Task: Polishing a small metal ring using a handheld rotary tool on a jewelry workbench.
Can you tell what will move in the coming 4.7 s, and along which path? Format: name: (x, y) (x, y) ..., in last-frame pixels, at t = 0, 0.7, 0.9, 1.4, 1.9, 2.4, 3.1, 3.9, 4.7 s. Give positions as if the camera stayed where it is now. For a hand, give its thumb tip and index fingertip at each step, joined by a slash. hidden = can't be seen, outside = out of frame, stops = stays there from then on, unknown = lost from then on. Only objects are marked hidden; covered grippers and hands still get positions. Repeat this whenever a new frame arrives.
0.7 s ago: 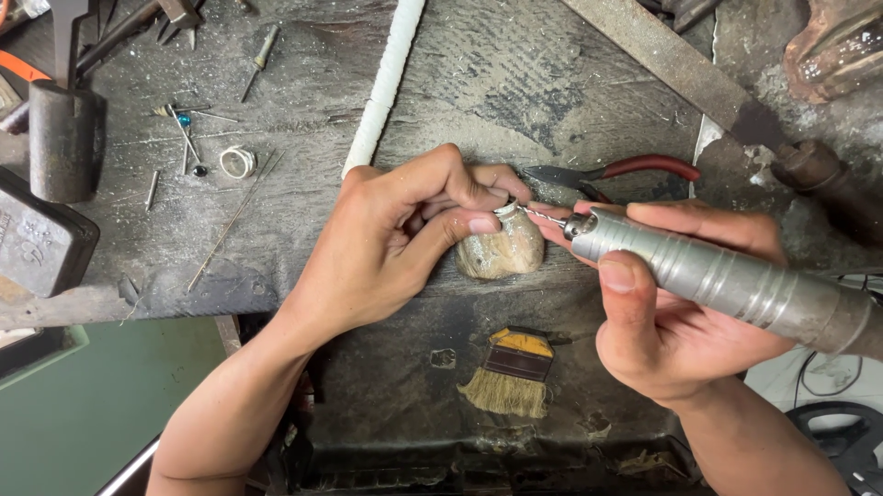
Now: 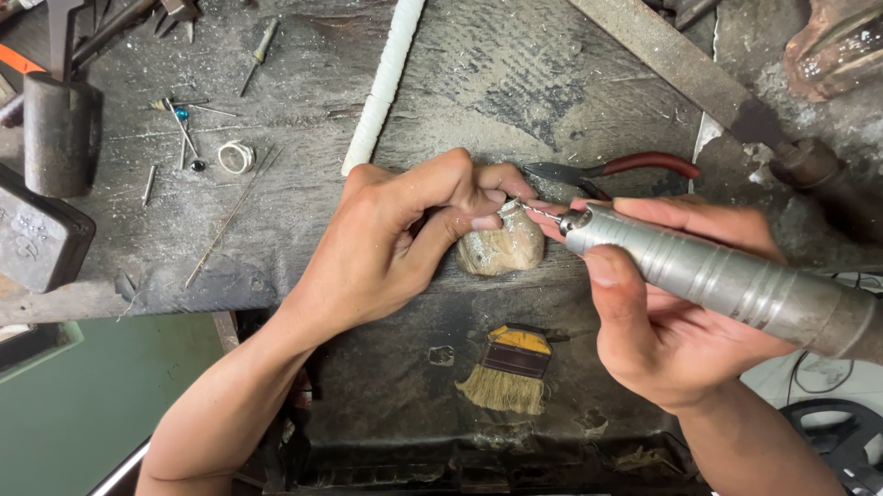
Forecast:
silver handheld rotary tool: (715, 278) (714, 276) (711, 277) (711, 279) (710, 280) (707, 275) (731, 278) (756, 216) (588, 27)
left hand: (481, 201)/(456, 227) (481, 200)/(446, 231) (484, 201)/(449, 230) (481, 202)/(451, 235) (486, 203)/(451, 234) (484, 204)/(454, 232) (494, 204)/(464, 223) (490, 208)/(481, 213) (477, 217)/(473, 213)
right hand: (598, 245)/(656, 205) (593, 243)/(643, 199) (591, 243)/(642, 201) (587, 243)/(632, 200) (584, 242)/(631, 201) (581, 240)/(635, 198) (610, 247)/(693, 205) (641, 205)/(675, 146) (474, 47)/(478, 8)

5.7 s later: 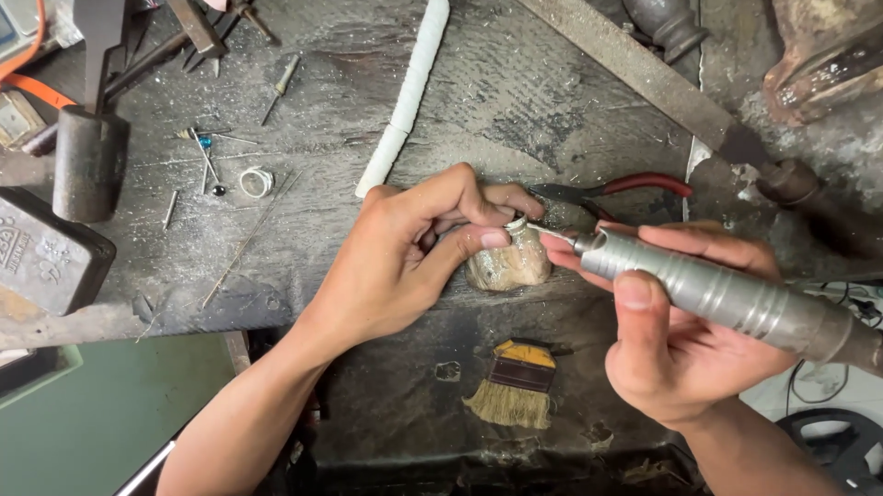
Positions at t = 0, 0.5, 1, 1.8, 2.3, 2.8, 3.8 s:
left hand: (505, 229)/(477, 244) (498, 221)/(480, 249) (490, 220)/(485, 247) (487, 219)/(477, 246) (488, 223)/(470, 249) (490, 223)/(476, 248) (498, 221)/(472, 248)
right hand: (616, 262)/(656, 229) (621, 269)/(674, 231) (614, 261)/(655, 225) (587, 250)/(641, 229) (579, 256)/(625, 222) (579, 256)/(618, 223) (578, 257)/(618, 213)

